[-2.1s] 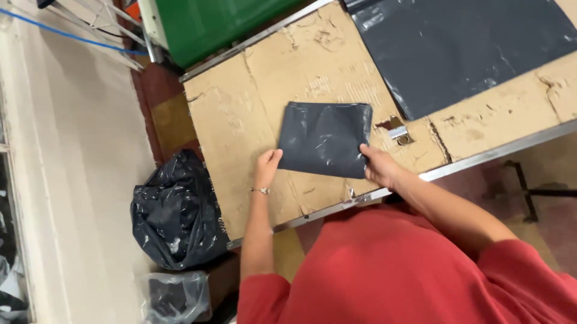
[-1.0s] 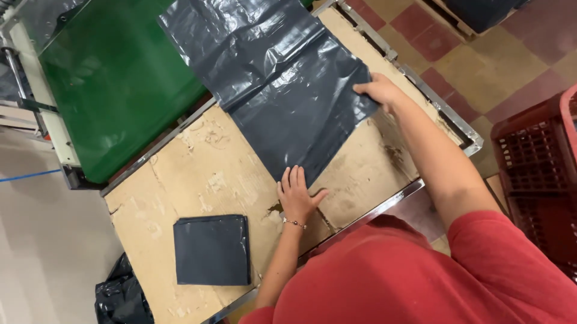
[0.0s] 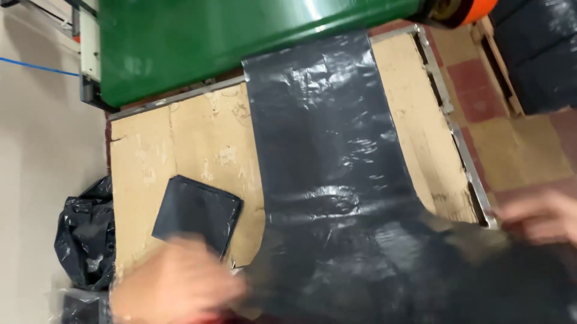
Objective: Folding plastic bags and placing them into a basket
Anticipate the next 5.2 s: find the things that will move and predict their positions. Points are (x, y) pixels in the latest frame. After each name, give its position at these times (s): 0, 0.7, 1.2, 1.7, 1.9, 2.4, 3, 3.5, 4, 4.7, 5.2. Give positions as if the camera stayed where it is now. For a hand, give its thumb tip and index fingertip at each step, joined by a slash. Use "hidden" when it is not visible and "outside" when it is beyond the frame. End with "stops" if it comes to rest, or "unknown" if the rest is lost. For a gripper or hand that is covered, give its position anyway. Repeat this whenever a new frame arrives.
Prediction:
black plastic bag: (334, 189) (323, 118) (321, 119) (322, 153) (327, 157) (326, 157) (332, 171) (353, 171) (341, 205) (191, 214) (179, 218)
left hand: (234, 269)/(237, 267) (264, 131)/(251, 126) (324, 133)/(314, 120) (239, 129)/(264, 128) (255, 136)/(250, 133) (318, 169)/(302, 144) (335, 224)/(329, 218) (316, 161)/(309, 162) (294, 214)/(282, 208) (159, 208)/(151, 205) (174, 208)/(151, 198)
right hand: (530, 212)/(532, 217) (370, 48)/(378, 43) (355, 50)/(369, 34) (384, 151)/(384, 146) (397, 157)/(387, 156) (325, 158)/(328, 131) (337, 235)/(327, 226) (389, 192)/(380, 193) (363, 203)/(366, 176) (229, 215)/(239, 201) (194, 274)/(180, 250)

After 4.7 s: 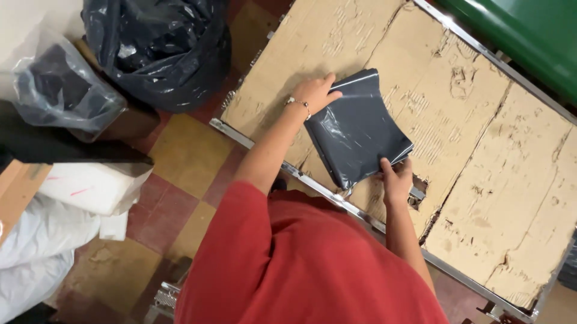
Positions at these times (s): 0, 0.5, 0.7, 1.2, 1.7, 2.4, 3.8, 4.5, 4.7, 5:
black plastic bag: (358, 129) (362, 129) (357, 133) outside outside outside hidden hidden hidden hidden
left hand: (340, 97)/(328, 84) (351, 110)/(335, 79) (351, 105)/(345, 88) outside outside outside (328, 216)/(328, 211) (337, 124)/(326, 125) (334, 120)/(322, 124) (348, 104)/(335, 112)
right hand: (382, 158)/(399, 155) (317, 179)/(326, 150) (342, 170)/(360, 144) outside/(512, 308) outside outside (430, 183)/(450, 180) (418, 180)/(446, 179) (416, 180)/(443, 178) (453, 167)/(457, 165)

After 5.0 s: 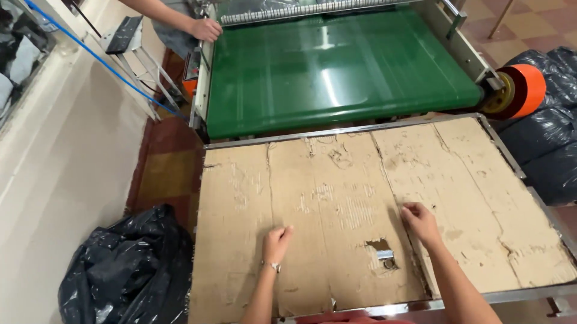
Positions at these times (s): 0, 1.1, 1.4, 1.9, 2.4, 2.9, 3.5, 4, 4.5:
black plastic bag: hidden (282, 87) (281, 123) (274, 259) (291, 211) (290, 207) (289, 211) (298, 241) (292, 252)
black plastic bag: hidden (400, 82) (421, 153) stops
left hand: (291, 227)/(288, 240) (259, 150)/(267, 153) (262, 202)/(262, 205) outside/(234, 318) (242, 240)/(229, 248) (248, 276)/(239, 274) (308, 219)/(300, 207) (227, 220)/(234, 219) (300, 239)/(286, 218)
right hand: (401, 209)/(404, 205) (398, 133)/(395, 139) (394, 234)/(392, 230) (365, 288)/(363, 279) (347, 207)/(351, 204) (365, 229)/(373, 221) (319, 161)/(318, 145) (359, 246)/(357, 246) (303, 245)/(301, 224)

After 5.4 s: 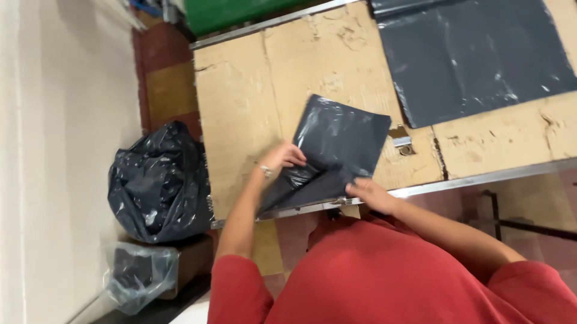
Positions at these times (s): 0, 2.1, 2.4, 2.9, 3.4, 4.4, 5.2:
black plastic bag: (332, 153) (313, 153) stops
black plastic bag: (473, 54) outside (499, 24) (443, 55) (447, 60) (470, 90) (511, 102)
left hand: (295, 147)/(304, 158) (575, 167)/(549, 169) outside (384, 79)/(369, 67) (457, 74)/(443, 57) (417, 116)/(406, 102) (468, 79)/(454, 96)
right hand: (344, 187)/(339, 187) outside outside outside outside (551, 120)/(541, 88) (541, 130)/(526, 133)

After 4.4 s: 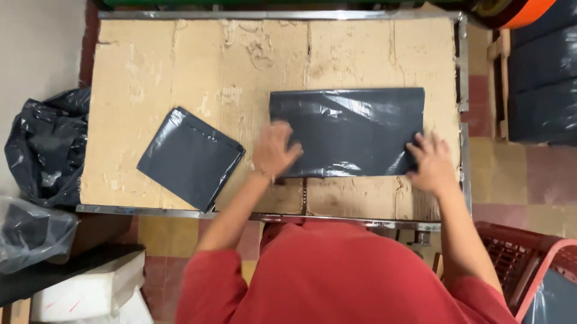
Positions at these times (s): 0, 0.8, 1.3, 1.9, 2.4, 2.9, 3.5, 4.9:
black plastic bag: (347, 132) (378, 153) (387, 161) (197, 158) (200, 159) (202, 200) outside outside
left hand: (299, 145)/(291, 130) (344, 123)/(338, 133) (364, 145)/(359, 140) (153, 141)/(148, 139) (184, 136)/(173, 127) (181, 207)/(201, 191) outside outside
right hand: (407, 177)/(406, 146) (399, 183)/(390, 182) (395, 189)/(396, 184) (221, 175)/(225, 171) (203, 215)/(190, 192) (219, 216)/(232, 170) outside outside

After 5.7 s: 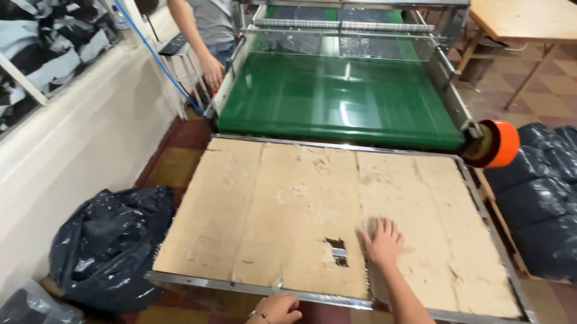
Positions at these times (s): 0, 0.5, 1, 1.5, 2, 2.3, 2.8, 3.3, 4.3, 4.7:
left hand: (300, 314)/(293, 311) (264, 212)/(251, 199) (264, 213)/(253, 202) (263, 213)/(253, 202) (263, 216)/(254, 204) stops

